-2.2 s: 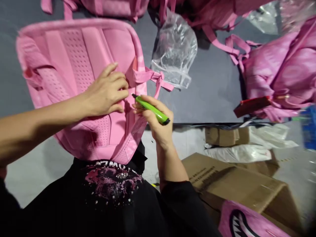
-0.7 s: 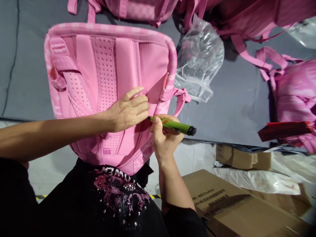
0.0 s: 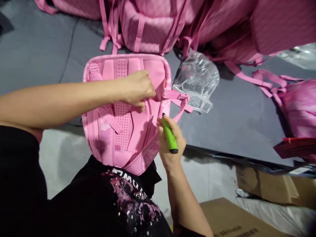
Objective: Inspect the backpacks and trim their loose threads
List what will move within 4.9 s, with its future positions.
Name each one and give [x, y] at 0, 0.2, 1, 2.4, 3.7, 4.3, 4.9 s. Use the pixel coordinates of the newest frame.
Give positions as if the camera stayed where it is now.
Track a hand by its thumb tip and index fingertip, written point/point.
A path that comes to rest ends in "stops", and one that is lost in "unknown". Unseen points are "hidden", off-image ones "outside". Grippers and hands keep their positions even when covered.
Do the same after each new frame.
pink backpack: [127, 112] [130, 102] [139, 149] [138, 138] [136, 141] [140, 139] [146, 143]
green pen-shaped thread trimmer: [170, 134] [180, 150] [146, 150] [151, 128] [145, 126] [145, 127] [137, 124]
left hand: [142, 106]/[143, 99] [156, 124]/[145, 111] [135, 116]/[149, 88] [136, 113]/[151, 93] [135, 112]/[149, 94] [125, 118]/[143, 86] [116, 112]/[141, 89]
right hand: [159, 126]/[162, 116] [163, 138]/[178, 127] [134, 146]/[133, 137] [143, 127]/[139, 124] [138, 125]/[136, 121] [137, 124]/[136, 120] [130, 124]/[127, 118]

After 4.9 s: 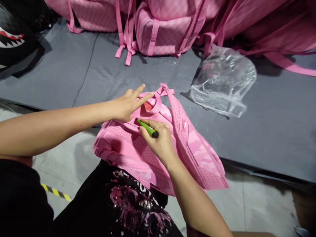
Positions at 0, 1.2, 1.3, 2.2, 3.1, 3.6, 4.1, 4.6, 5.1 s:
pink backpack: [157, 148] [155, 142] [155, 141] [148, 142] [154, 138] [153, 145] [155, 145] [155, 154] [157, 183]
green pen-shaped thread trimmer: [147, 128] [142, 124] [140, 125] [149, 122] hidden hidden hidden hidden [238, 154]
small black and pink card: hidden hidden hidden hidden hidden hidden [209, 99] [220, 101] [180, 149]
left hand: [128, 115]/[153, 92] [126, 114]/[152, 94] [126, 113]/[151, 94] [128, 111]/[150, 93] [127, 109]/[149, 94] [127, 108]/[150, 94] [128, 110]/[150, 93] [141, 106]/[152, 86] [163, 135]/[173, 138]
right hand: [140, 127]/[138, 122] [134, 123]/[132, 119] [135, 123]/[133, 117] [150, 118]/[144, 115] [222, 84]/[221, 79] [220, 103]/[218, 95] [211, 105]/[207, 106] [227, 110]/[220, 109] [212, 126]/[191, 127]

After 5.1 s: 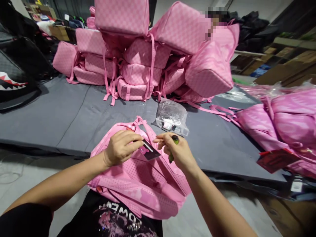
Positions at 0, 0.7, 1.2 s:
pink backpack: [141, 172] [128, 165] [135, 165]
green pen-shaped thread trimmer: [172, 147] [150, 134] [128, 148]
small black and pink card: [150, 150] [133, 133] hidden
left hand: [140, 143]/[145, 144] [118, 141]/[115, 129] [113, 149]/[109, 135]
right hand: [159, 135]/[154, 139] [136, 135]/[138, 135] [128, 147]/[127, 149]

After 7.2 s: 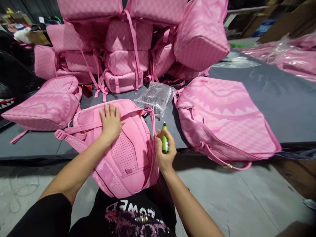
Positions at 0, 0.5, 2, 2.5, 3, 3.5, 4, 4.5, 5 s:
green pen-shaped thread trimmer: [165, 139] [154, 133] hidden hidden hidden [178, 137] [156, 135] stops
pink backpack: [118, 146] [124, 138] [113, 137] [108, 134] [107, 134] [108, 135] [110, 134] stops
left hand: [129, 128]/[123, 116] [144, 126]/[142, 123] [135, 136]/[133, 137] [126, 119]/[120, 106] [120, 124]/[122, 117] [136, 138]/[134, 133] [139, 138]/[135, 138] stops
right hand: [158, 140]/[164, 131] [149, 135]/[149, 125] [139, 137]/[139, 138] [138, 134]/[135, 136] unknown

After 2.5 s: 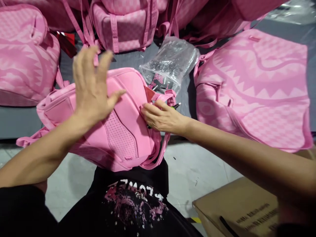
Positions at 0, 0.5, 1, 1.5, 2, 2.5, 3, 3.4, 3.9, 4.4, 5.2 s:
green pen-shaped thread trimmer: hidden hidden [229, 141] [174, 123] [170, 123] [169, 122] [179, 176] [140, 155] [141, 141] [141, 131] [136, 132]
pink backpack: [104, 120] [102, 121] [105, 118] [106, 117] [104, 115] [107, 113] [109, 137] [131, 165] [130, 156] [127, 149] [123, 142]
left hand: [131, 98]/[122, 73] [123, 106]/[125, 95] [142, 123]/[139, 116] [146, 124]/[141, 124] [143, 122]/[140, 123] [144, 123]/[140, 121] [136, 147]/[115, 138] [113, 140]/[115, 131] [124, 126]/[130, 94] [125, 117]/[137, 96] [129, 117]/[138, 95]

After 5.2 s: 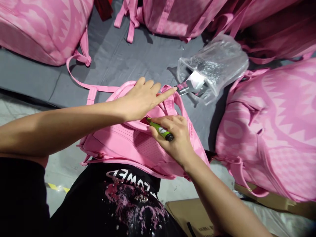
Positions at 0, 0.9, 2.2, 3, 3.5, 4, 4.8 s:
green pen-shaped thread trimmer: [160, 130] [159, 130] [144, 127] [136, 124] [135, 122] [238, 111] [205, 92]
pink backpack: [141, 135] [140, 137] [153, 142] [147, 140] [149, 137] [142, 136] [146, 141]
left hand: [154, 111]/[175, 89] [148, 106]/[174, 89] [119, 105]/[154, 83] [118, 104]/[152, 84] [119, 102]/[152, 85] [120, 99]/[152, 84] [118, 99]/[150, 85]
right hand: [150, 127]/[149, 122] [149, 125]/[149, 123] [135, 125]/[134, 118] [131, 123]/[127, 116] [129, 122]/[125, 115] [213, 100]/[203, 93] [199, 91]/[193, 89]

